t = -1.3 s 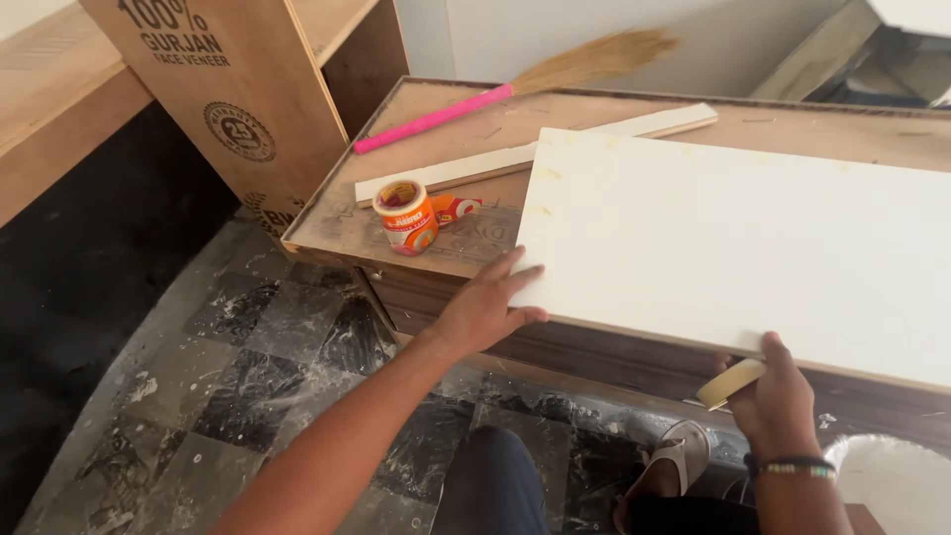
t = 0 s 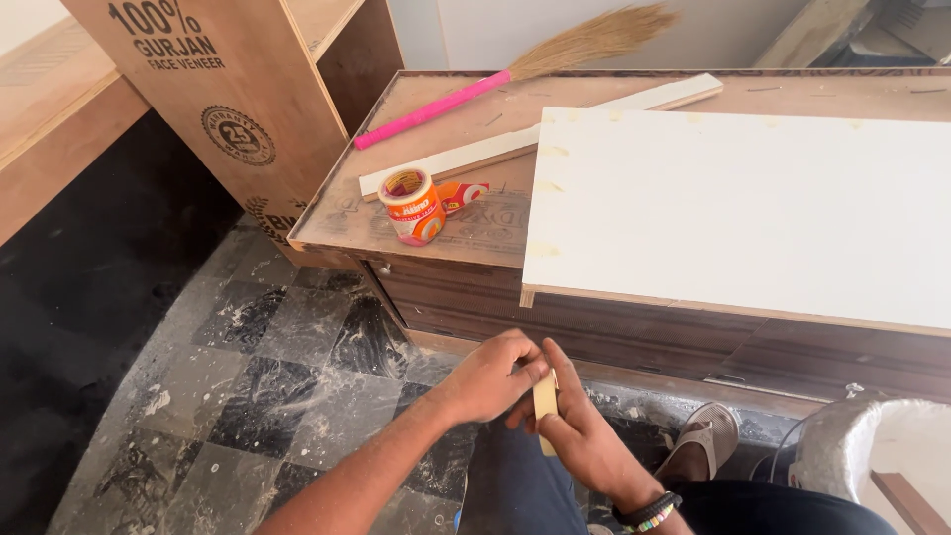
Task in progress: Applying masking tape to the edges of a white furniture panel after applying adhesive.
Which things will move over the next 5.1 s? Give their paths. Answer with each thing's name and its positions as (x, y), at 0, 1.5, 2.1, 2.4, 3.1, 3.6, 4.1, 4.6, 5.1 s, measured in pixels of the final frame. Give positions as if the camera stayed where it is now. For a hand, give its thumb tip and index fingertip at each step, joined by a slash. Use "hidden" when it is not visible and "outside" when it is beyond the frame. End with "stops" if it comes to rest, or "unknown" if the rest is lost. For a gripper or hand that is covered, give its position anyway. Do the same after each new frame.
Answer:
single masking tape roll: (545, 409) (508, 352) (597, 362) (599, 360) (582, 333) (618, 407) (663, 372) (656, 351) (643, 357)
left hand: (543, 368)/(533, 370) (542, 301)/(544, 265) (615, 351)/(601, 310) (621, 305)/(617, 305) (606, 306)/(612, 265) (605, 310)/(609, 271) (686, 380)/(670, 340) (692, 272)/(671, 244) (675, 329)/(696, 273)
right hand: (546, 415)/(554, 344) (542, 308)/(527, 311) (581, 387)/(594, 314) (599, 341)/(586, 312) (595, 307)/(576, 318) (642, 370)/(614, 358) (647, 389)/(672, 323) (670, 322)/(640, 324) (664, 328)/(633, 338)

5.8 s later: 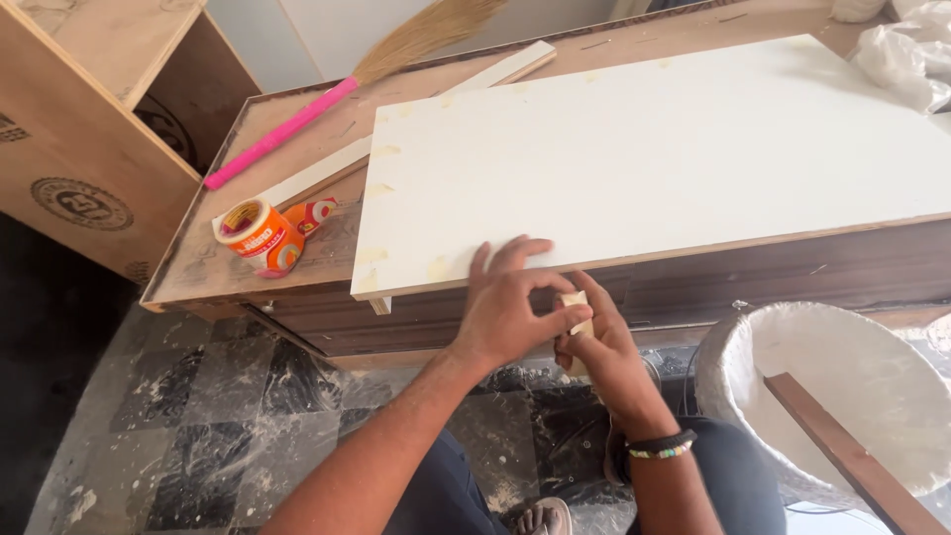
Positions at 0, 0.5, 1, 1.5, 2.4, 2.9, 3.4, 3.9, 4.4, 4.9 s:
single masking tape roll: (576, 327) (580, 323) (589, 310) (636, 331) (635, 312) (634, 303) (602, 335) (677, 394) (711, 354) (693, 324)
left hand: (584, 310)/(561, 284) (588, 249)/(577, 251) (608, 274)/(605, 225) (588, 269)/(604, 234) (650, 234)/(640, 235) (660, 267)/(661, 222) (640, 272)/(654, 227) (640, 291)/(637, 226) (732, 335)/(714, 323) (730, 231)/(712, 224)
right hand: (562, 333)/(577, 274) (589, 285)/(572, 298) (599, 283)/(575, 280) (686, 309)/(658, 296) (638, 275)/(620, 285) (649, 268)/(634, 271) (637, 295)/(616, 293) (686, 370)/(677, 339) (694, 370)/(708, 294) (728, 292)/(701, 278)

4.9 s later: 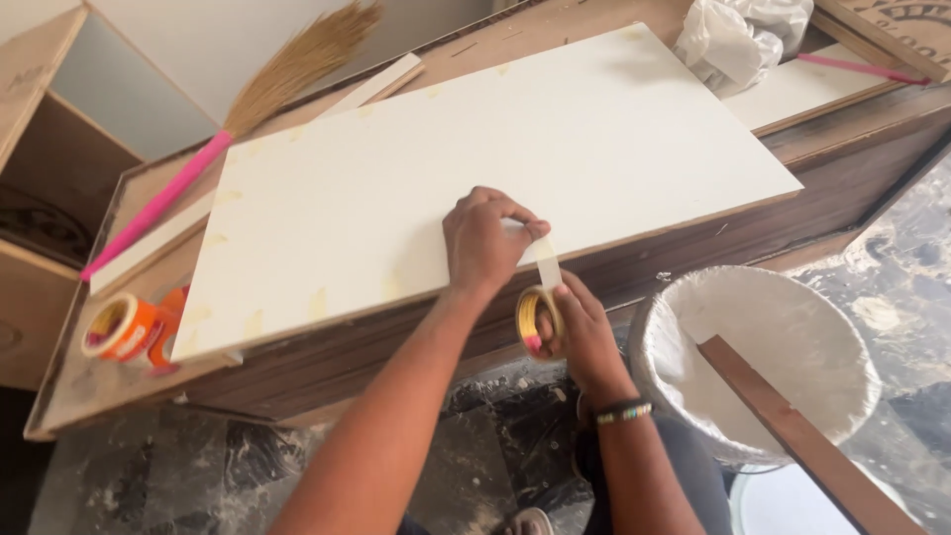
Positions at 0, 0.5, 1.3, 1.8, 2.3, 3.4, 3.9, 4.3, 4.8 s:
single masking tape roll: (539, 322) (542, 319) (577, 331) (601, 323) (598, 297) (615, 324) (668, 321) (682, 343) (671, 325)
left hand: (546, 228)/(531, 224) (545, 279)/(532, 237) (578, 303)/(541, 263) (600, 283)/(589, 286) (589, 213)/(549, 178) (585, 247)/(594, 220) (682, 248)/(666, 243) (703, 277)/(665, 244) (679, 281)/(663, 284)
right hand: (562, 285)/(539, 275) (552, 284)/(534, 295) (561, 326)/(564, 282) (606, 317)/(585, 270) (618, 272)/(593, 264) (624, 288)/(607, 280) (675, 304)/(661, 258) (698, 351)/(693, 282) (682, 322)/(680, 263)

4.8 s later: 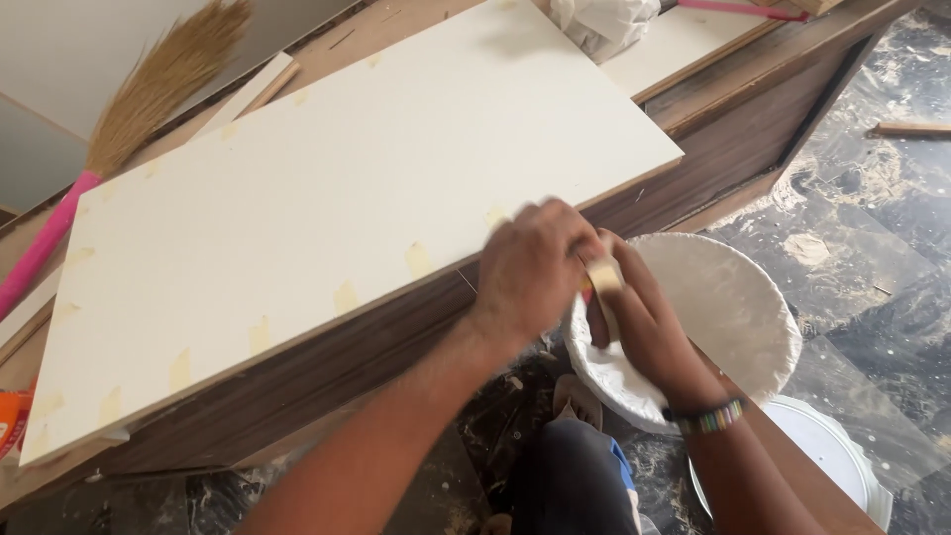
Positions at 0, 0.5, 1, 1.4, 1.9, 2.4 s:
single masking tape roll: (602, 294) (590, 241) (570, 272) (557, 293) (640, 254) (641, 236)
left hand: (602, 247)/(588, 253) (576, 158)/(540, 123) (565, 187)/(555, 136) (561, 193)/(552, 153) (649, 181)/(632, 181) (669, 165)/(647, 157)
right hand: (611, 291)/(604, 227) (595, 220)/(575, 210) (574, 201)/(553, 199) (569, 236)/(556, 253) (662, 227)/(638, 189) (660, 206)/(635, 186)

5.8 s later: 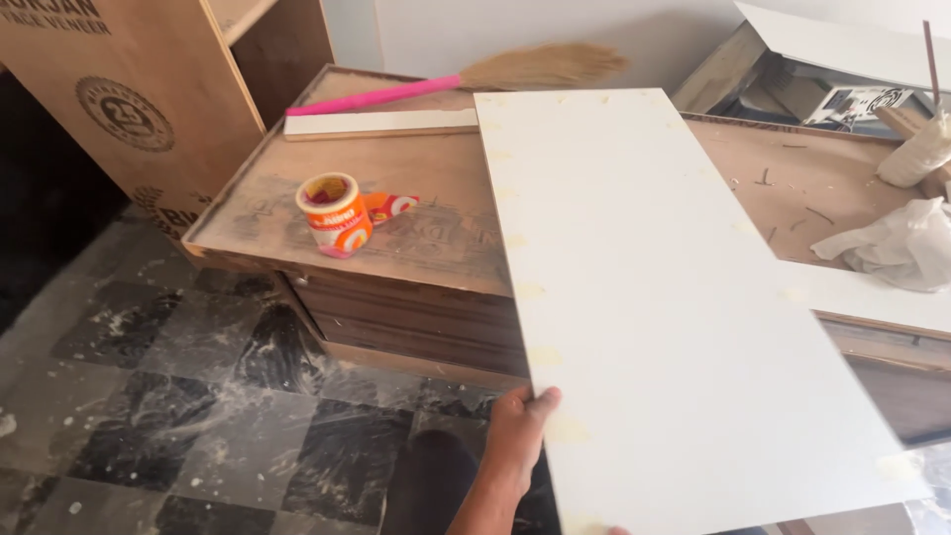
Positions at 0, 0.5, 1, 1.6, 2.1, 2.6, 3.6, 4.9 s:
white furniture panel: (661, 297) (630, 309) (610, 314) (615, 302) (614, 292) (609, 272) (608, 236) (624, 262)
single masking tape roll: hidden hidden (776, 509) hidden hidden hidden (606, 480) (457, 441)
left hand: (555, 392)/(566, 394) (521, 400)/(534, 415) (518, 408)/(518, 414) (485, 392)/(505, 401) (522, 362)/(513, 369) (476, 332)/(479, 343) (471, 393)/(462, 383) (476, 394)/(468, 392)

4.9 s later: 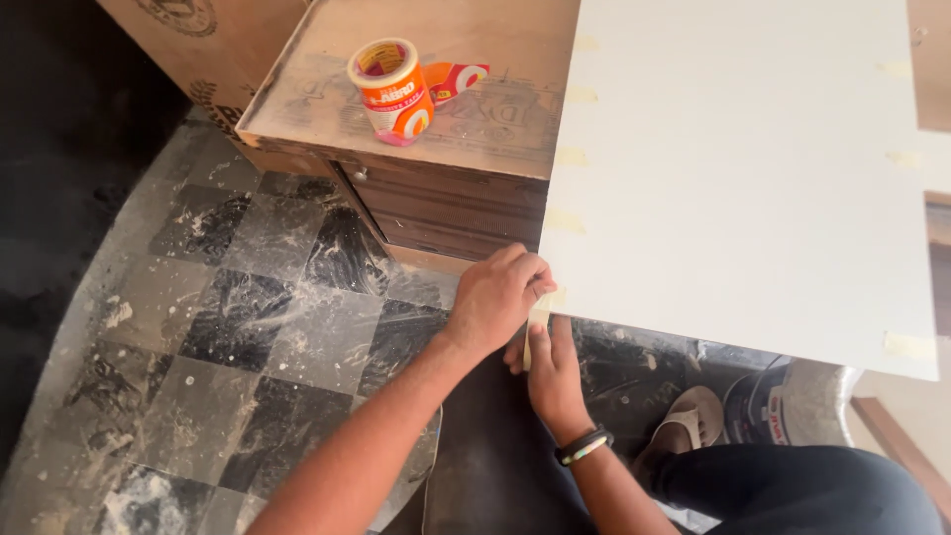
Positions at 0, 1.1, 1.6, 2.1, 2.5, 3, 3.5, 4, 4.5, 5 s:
single masking tape roll: (530, 336) (522, 339) (590, 382) (582, 369) (565, 346) (561, 345) (563, 371) (641, 414) (661, 402) (649, 375)
left hand: (555, 285)/(545, 283) (533, 309)/(549, 281) (529, 301)/(540, 272) (595, 356)/(584, 345) (600, 284)/(587, 278) (582, 329)/(601, 278) (585, 308)/(606, 280) (607, 341)/(614, 286) (678, 410)/(672, 363) (690, 306)/(677, 304)
right hand: (536, 323)/(528, 308) (532, 310)/(519, 327) (574, 385)/(592, 347) (571, 395)/(598, 328) (582, 336)/(571, 310) (576, 328)/(557, 337) (587, 337)/(564, 335) (640, 400)/(633, 369) (635, 423)/(674, 351) (667, 350)/(641, 341)

